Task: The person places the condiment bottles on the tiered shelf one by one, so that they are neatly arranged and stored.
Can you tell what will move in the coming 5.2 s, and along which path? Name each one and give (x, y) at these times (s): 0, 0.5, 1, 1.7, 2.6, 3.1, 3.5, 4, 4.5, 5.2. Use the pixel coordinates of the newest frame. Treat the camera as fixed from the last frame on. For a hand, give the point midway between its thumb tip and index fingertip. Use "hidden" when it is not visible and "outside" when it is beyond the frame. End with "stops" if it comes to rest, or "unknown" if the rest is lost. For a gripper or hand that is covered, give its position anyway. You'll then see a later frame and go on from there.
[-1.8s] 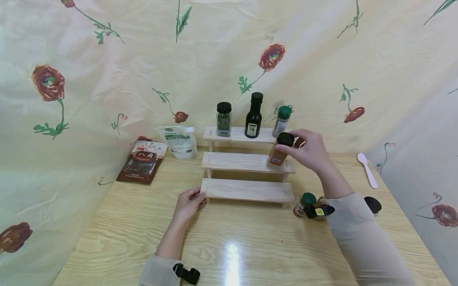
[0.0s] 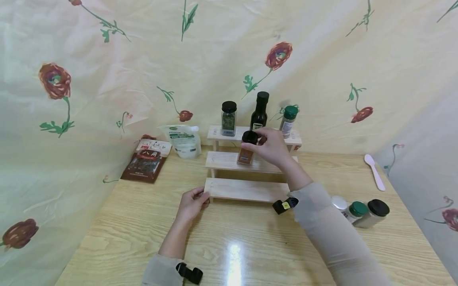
red spice jar with black cap: (247, 148) (238, 147) (230, 147) (226, 147) stops
right hand: (254, 142) (242, 141) (234, 140) (230, 139) (247, 148) (262, 158) (273, 163) (287, 168) (302, 174) (317, 190)

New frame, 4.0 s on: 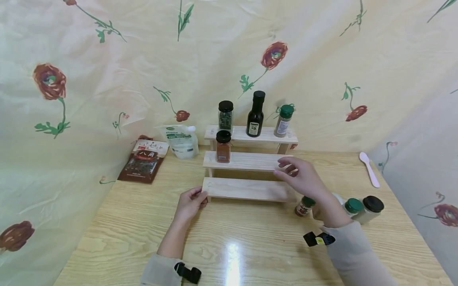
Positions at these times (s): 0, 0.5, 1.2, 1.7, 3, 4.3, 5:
small green-capped jar of reddish spice: (304, 207) (304, 207) (304, 207) (310, 203) (307, 182) (280, 158) (265, 150)
right hand: (283, 167) (299, 173) (314, 187) (315, 199) (314, 176) (288, 152) (272, 142)

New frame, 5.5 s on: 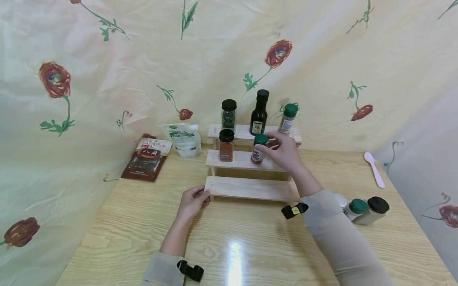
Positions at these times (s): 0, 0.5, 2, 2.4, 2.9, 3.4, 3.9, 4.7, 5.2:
right hand: (265, 141) (263, 144) (302, 173) (309, 176) (317, 179) (325, 184) (334, 190) (340, 203) (336, 202)

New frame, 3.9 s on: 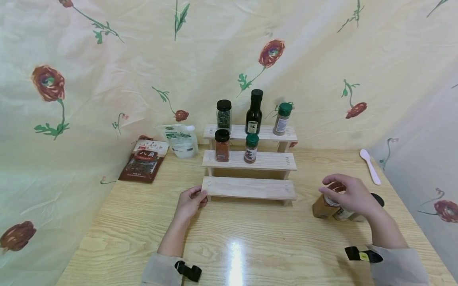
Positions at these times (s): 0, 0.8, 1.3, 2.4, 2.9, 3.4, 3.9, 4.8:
brown spice jar with silver lid: (325, 205) (326, 204) (323, 200) (316, 171) (309, 160) (296, 154) (287, 150) (283, 149)
right hand: (329, 188) (335, 201) (331, 199) (327, 164) (318, 153) (304, 146) (296, 144) (301, 147)

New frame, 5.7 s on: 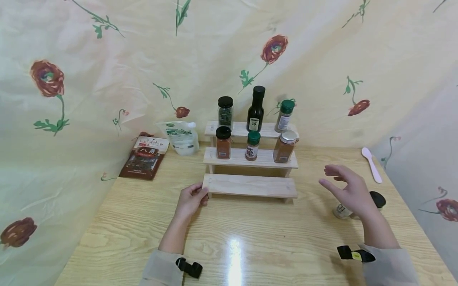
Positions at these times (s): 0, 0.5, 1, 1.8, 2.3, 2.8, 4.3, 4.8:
green-capped jar of pale seasoning: (343, 211) (343, 211) (348, 207) (342, 207) (336, 209) (323, 202) (278, 185) (265, 180)
right hand: (330, 175) (342, 182) (351, 190) (352, 198) (344, 203) (333, 198) (285, 180) (271, 174)

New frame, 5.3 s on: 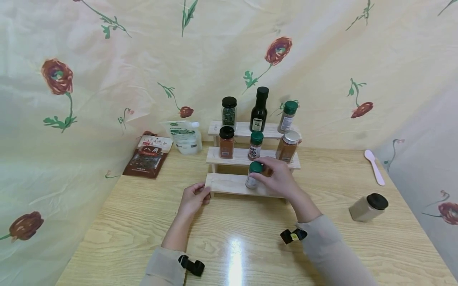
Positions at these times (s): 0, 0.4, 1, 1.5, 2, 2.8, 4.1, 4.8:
green-capped jar of pale seasoning: (254, 176) (246, 173) (241, 172) stops
right hand: (259, 168) (251, 166) (248, 165) (253, 165) (270, 172) (308, 173) (370, 191) (377, 201)

